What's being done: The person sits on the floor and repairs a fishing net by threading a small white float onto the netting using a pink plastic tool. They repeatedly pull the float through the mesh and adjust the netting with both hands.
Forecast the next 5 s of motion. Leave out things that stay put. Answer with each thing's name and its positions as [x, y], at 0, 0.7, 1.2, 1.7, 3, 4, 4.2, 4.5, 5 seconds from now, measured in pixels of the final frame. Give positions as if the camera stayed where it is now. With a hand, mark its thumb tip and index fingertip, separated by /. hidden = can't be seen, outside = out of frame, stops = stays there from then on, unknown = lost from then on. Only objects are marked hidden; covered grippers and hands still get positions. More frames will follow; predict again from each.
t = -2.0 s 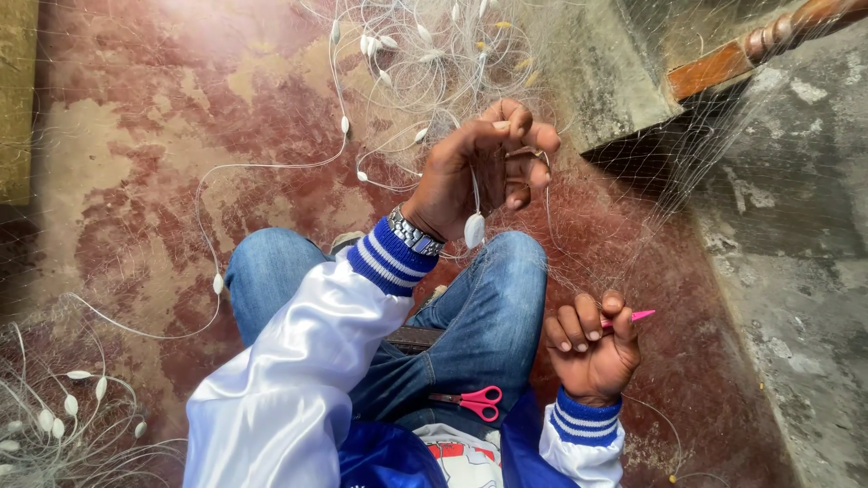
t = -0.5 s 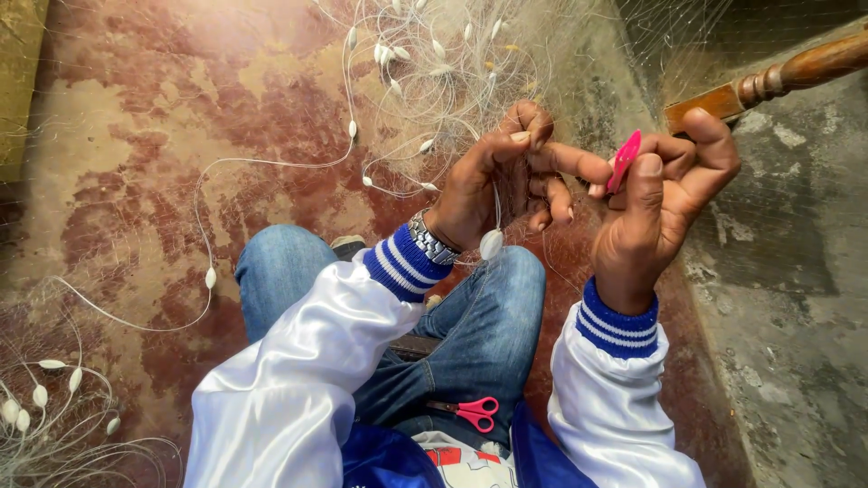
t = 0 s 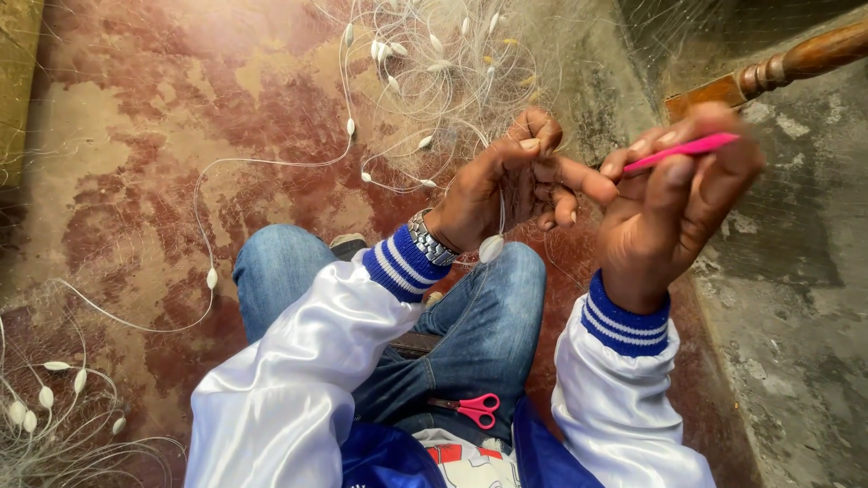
pink plastic netting needle: [678, 150] [595, 314] [615, 206] [785, 292] [670, 394] [603, 170] [776, 243] [799, 297] [776, 353]
fishing net with white float: [491, 248] [497, 246] [490, 246] [493, 241] [523, 200] [512, 228] [510, 224] [513, 229] [519, 230]
left hand: [538, 143]/[536, 151] [542, 141]/[538, 151] [538, 146]/[553, 148] [533, 136]/[528, 148] [587, 196]/[572, 157] [558, 153]/[531, 147] [555, 149]/[527, 141] [562, 158]/[534, 146] [564, 166]/[537, 154]
right hand: [683, 164]/[712, 122] [599, 320]/[577, 303] [624, 214]/[625, 183] [848, 336]/[852, 297] [666, 403]/[645, 367] [615, 176]/[602, 154] [862, 279]/[829, 215] [863, 346]/[820, 306] [808, 380]/[810, 357]

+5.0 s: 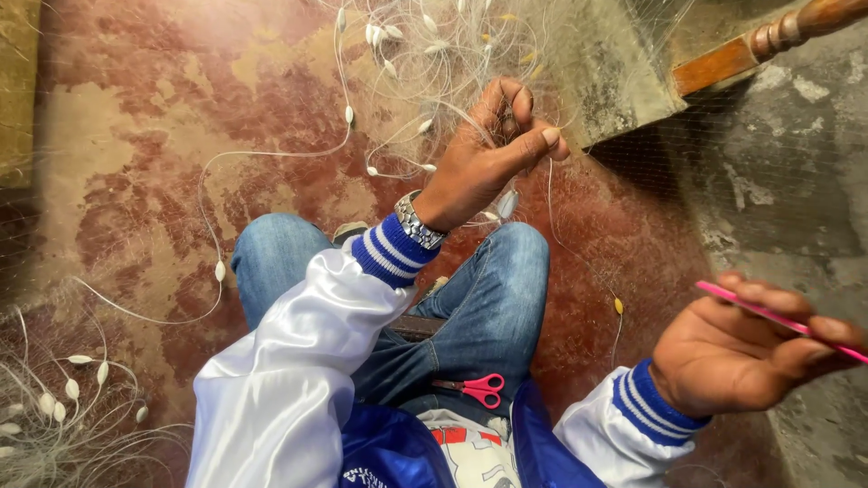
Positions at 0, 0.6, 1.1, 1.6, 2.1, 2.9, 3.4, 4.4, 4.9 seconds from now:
pink plastic netting needle: [780, 320] [621, 199] [553, 118] [692, 233] [679, 286] [674, 284] [679, 284] [748, 285] [829, 315]
fishing net with white float: [507, 205] [495, 228] [413, 196] [460, 201] [488, 227] [492, 223] [516, 290] [543, 356] [513, 390]
left hand: [551, 134]/[523, 123] [540, 149]/[525, 137] [442, 98]/[444, 86] [493, 118]/[481, 92] [528, 142]/[528, 124] [538, 142]/[540, 137] [499, 175]/[506, 164] [487, 286]/[481, 281] [422, 320]/[449, 315]
right hand: [813, 346]/[817, 322] [612, 205]/[600, 197] [519, 127]/[521, 135] [682, 232]/[663, 234] [670, 286]/[655, 283] [668, 287]/[651, 286] [663, 281]/[642, 278] [724, 289]/[684, 286] [844, 342]/[838, 273]

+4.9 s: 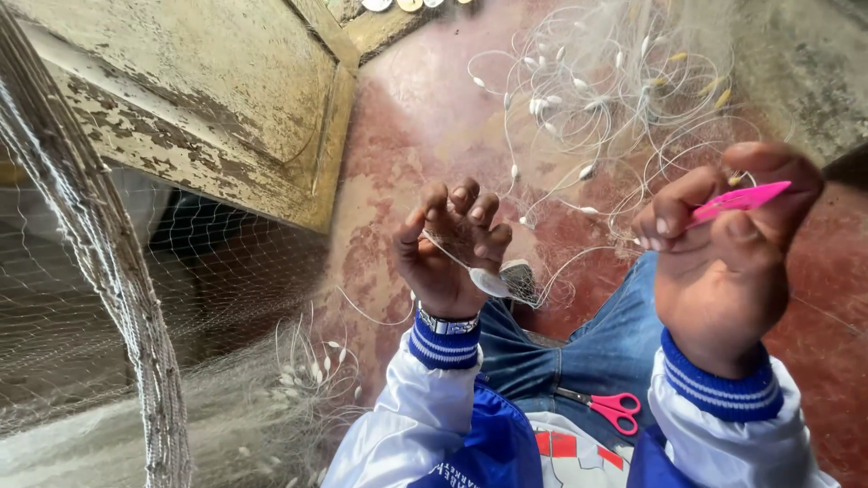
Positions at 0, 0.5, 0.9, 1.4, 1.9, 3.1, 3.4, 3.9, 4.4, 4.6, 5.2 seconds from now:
pink plastic netting needle: [726, 205] [508, 232] [453, 236] [423, 199] [437, 198] [457, 198] [459, 196] [462, 195] [461, 196] [467, 196] [476, 199]
pink-handled scissors: [602, 405] [602, 405] [602, 404] [602, 402] [602, 400] [579, 158] [572, 161] [578, 163] [581, 170] [567, 190] [555, 189]
fishing net with white float: [488, 282] [497, 286] [485, 281] [466, 232] [451, 229] [459, 239] [460, 238] [464, 239] [460, 236] [463, 235] [469, 237]
left hand: [421, 221]/[434, 218] [442, 232]/[446, 210] [416, 220]/[428, 214] [392, 181]/[399, 178] [415, 183]/[424, 179] [439, 181]/[450, 177] [440, 180]/[452, 177] [445, 179]/[457, 176] [444, 182]/[457, 177] [453, 184]/[467, 179] [463, 186]/[476, 182]
right hand: [726, 220]/[741, 171] [530, 245]/[522, 224] [503, 306]/[507, 278] [571, 419]/[565, 408] [592, 404]/[590, 394] [532, 148]/[521, 160] [534, 149]/[518, 159] [538, 152]/[527, 161] [537, 168]/[553, 154] [528, 186]/[540, 172] [521, 184]/[536, 168]

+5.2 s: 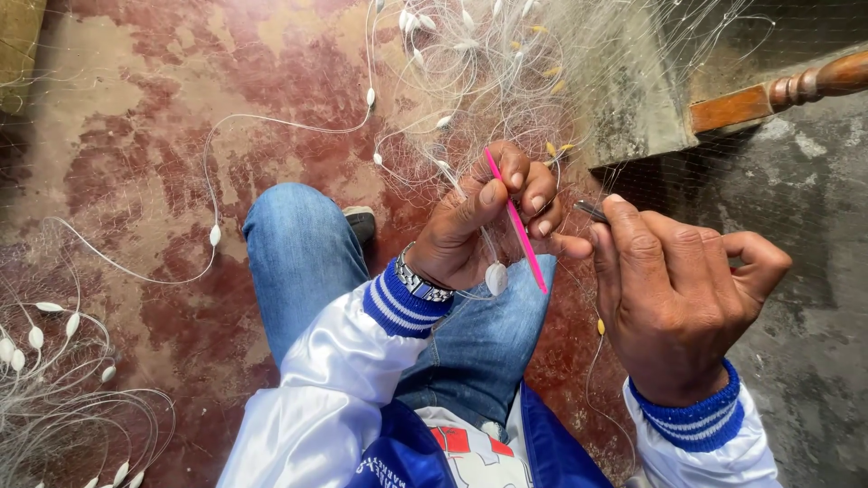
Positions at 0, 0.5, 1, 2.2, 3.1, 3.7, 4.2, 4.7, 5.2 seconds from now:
pink plastic netting needle: [515, 221] [477, 180] [446, 153] [546, 236] [601, 242] [687, 197] [639, 249] [843, 275] [736, 364]
pink-handled scissors: [631, 237] [665, 275] [471, 387] [481, 355] [469, 380] stops
fishing net with white float: [496, 278] [474, 248] [458, 226] [526, 309] [576, 287] [562, 282] [559, 277] [554, 258] [556, 224]
left hand: [500, 194]/[512, 190] [452, 152]/[474, 149] [415, 115]/[430, 115] [537, 199]/[552, 204] [567, 213]/[564, 199] [556, 191]/[548, 183] [600, 209]/[555, 197] [578, 178]/[551, 174] [614, 178]/[568, 184]
right hand: [597, 222]/[610, 199] [629, 281]/[635, 256] [454, 389]/[447, 382] [445, 382]/[447, 380] [635, 282]/[647, 255] [720, 202]/[698, 190] [643, 266]/[642, 206] outside [755, 357]/[746, 317]

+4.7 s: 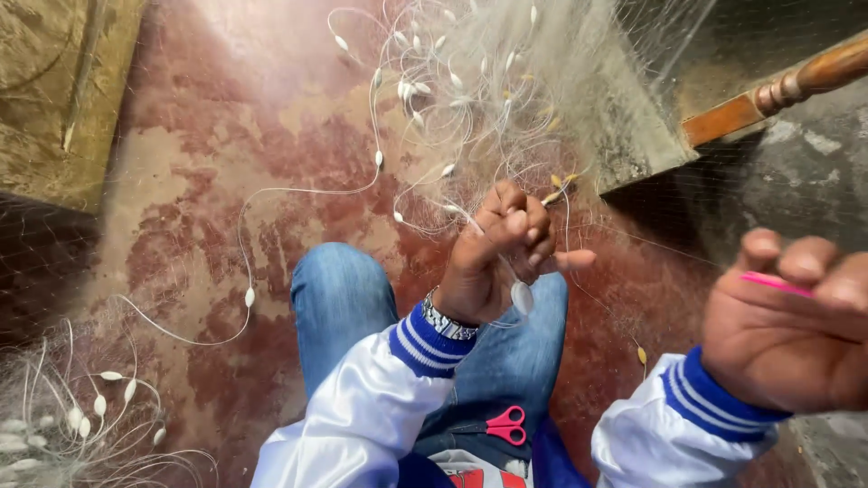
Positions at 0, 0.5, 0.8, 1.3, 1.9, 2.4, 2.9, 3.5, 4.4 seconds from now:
pink plastic netting needle: [793, 287] [669, 382] [609, 208] [601, 214] [620, 240] [646, 278] [795, 286] [676, 361] [608, 205]
fishing net with white float: [522, 298] [522, 267] [533, 291] [531, 291] [543, 298] [526, 287] [522, 292] [523, 257] [521, 277]
left hand: [529, 226]/[510, 224] [565, 221]/[525, 231] [539, 210]/[507, 230] [558, 224]/[521, 234] [557, 215]/[567, 206] [542, 205]/[544, 205] [534, 208]/[534, 210] [570, 215]/[546, 214] [546, 204]/[539, 201]
right hand: outside/[840, 311] [683, 373]/[673, 337] [615, 211]/[614, 193] [603, 216]/[600, 198] [594, 238]/[591, 193] [619, 265]/[624, 280] [755, 280]/[753, 251] [694, 362]/[657, 323] [598, 212]/[580, 194]

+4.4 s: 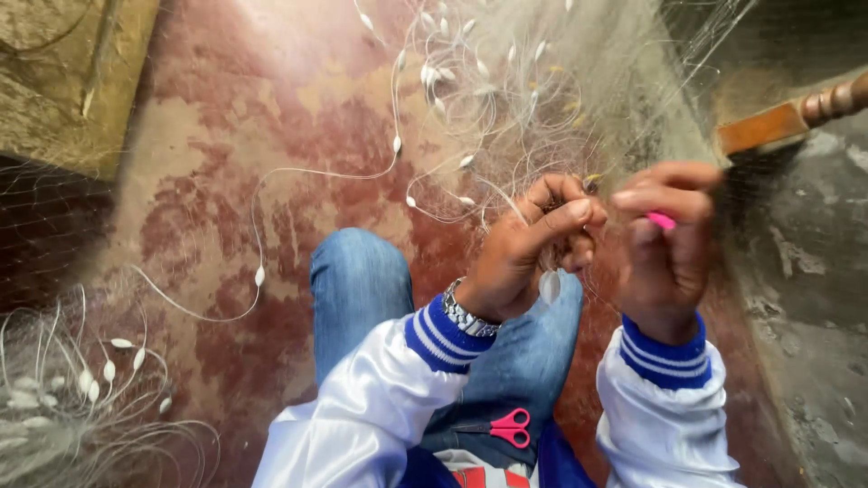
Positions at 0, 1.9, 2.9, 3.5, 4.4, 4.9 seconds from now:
pink plastic netting needle: [659, 220] [427, 324] [576, 238] [633, 471] [620, 235] [625, 274]
fishing net with white float: [549, 286] [529, 228] [542, 287] [548, 292] [512, 282] [498, 267]
left hand: [585, 210]/[576, 205] [538, 185]/[539, 185] [563, 228]/[555, 206] [566, 235]/[548, 212] [529, 216]/[503, 184] [515, 194]/[502, 178]
right hand: [648, 227]/[626, 204] [445, 303]/[418, 286] [549, 260]/[546, 234] [637, 471]/[636, 434] [581, 228]/[575, 208] [589, 284]/[581, 290]

